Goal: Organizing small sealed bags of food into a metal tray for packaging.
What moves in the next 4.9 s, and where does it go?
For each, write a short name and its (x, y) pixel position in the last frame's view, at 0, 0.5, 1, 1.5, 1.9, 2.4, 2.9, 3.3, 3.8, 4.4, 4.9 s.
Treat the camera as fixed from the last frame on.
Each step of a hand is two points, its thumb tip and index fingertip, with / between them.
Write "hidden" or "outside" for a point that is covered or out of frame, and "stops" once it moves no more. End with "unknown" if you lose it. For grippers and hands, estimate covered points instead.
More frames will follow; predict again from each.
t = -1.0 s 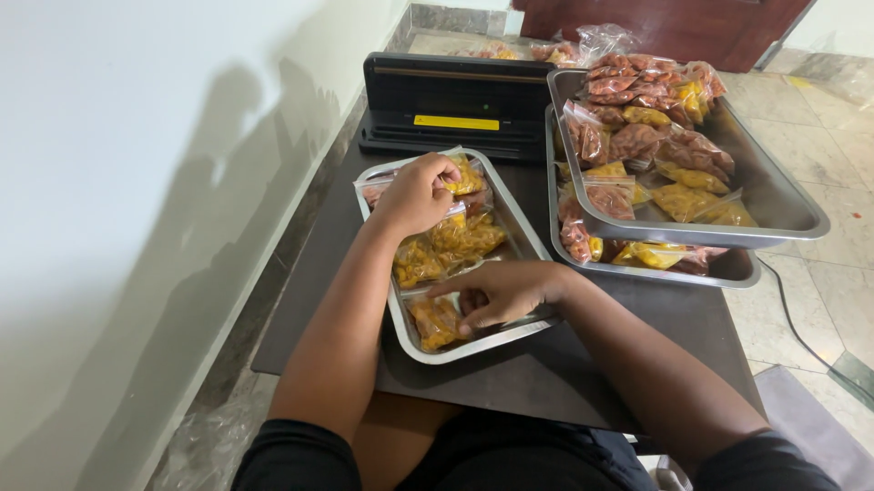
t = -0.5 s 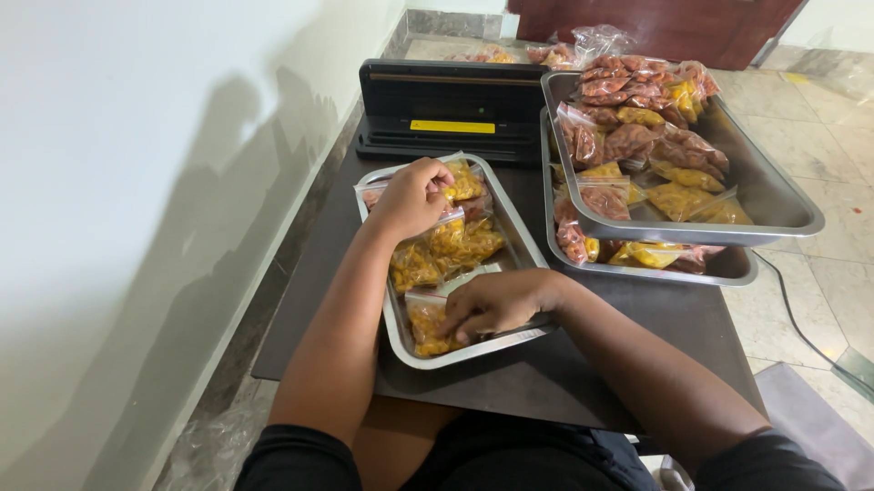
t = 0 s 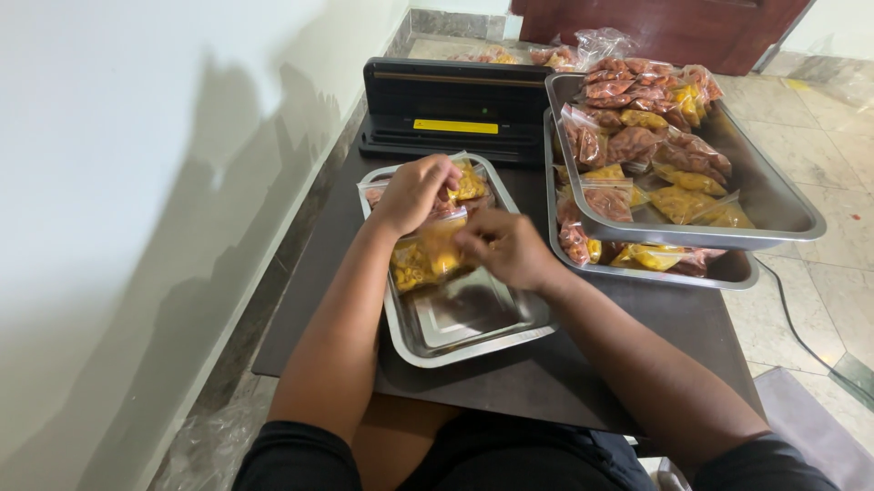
small zip bag of yellow food: (444, 241) (459, 195) (460, 200) (471, 216) (479, 213) (478, 222) stops
left hand: (450, 163)/(457, 185) (464, 192)/(465, 146) (457, 203)/(469, 156) (447, 166)/(441, 138) (445, 162)/(441, 140) (443, 162)/(441, 144) (443, 164)/(440, 147) (443, 163)/(440, 148) (441, 165)/(439, 158) (433, 201)/(428, 194) (436, 202)/(427, 195)
right hand: (451, 245)/(453, 245) (477, 216)/(465, 206) (476, 214)/(493, 213) (497, 207)/(482, 218) (501, 215)/(483, 209) (500, 227)/(481, 206) (479, 255)/(473, 239) (473, 253)/(459, 224) (462, 276)/(461, 238) (461, 277)/(461, 241) (456, 264)/(453, 216)

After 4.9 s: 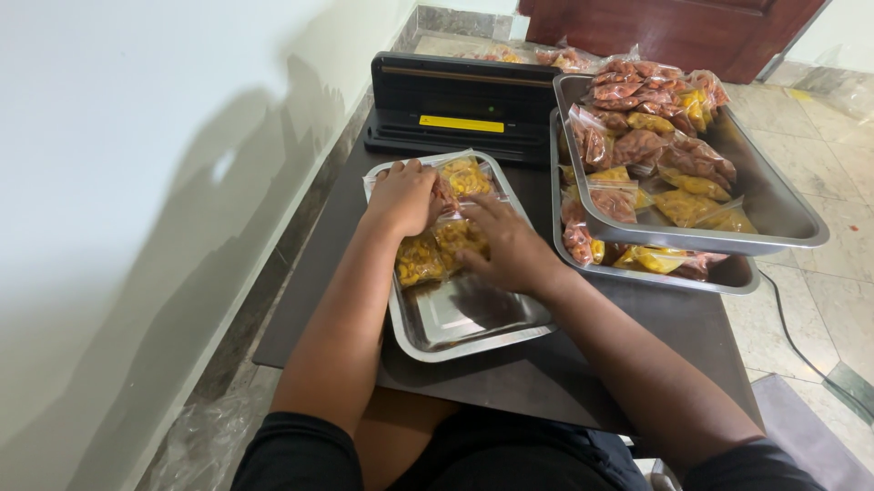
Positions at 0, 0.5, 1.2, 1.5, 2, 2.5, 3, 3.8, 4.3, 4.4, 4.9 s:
right hand: (460, 261)/(459, 213) (456, 271)/(453, 244) stops

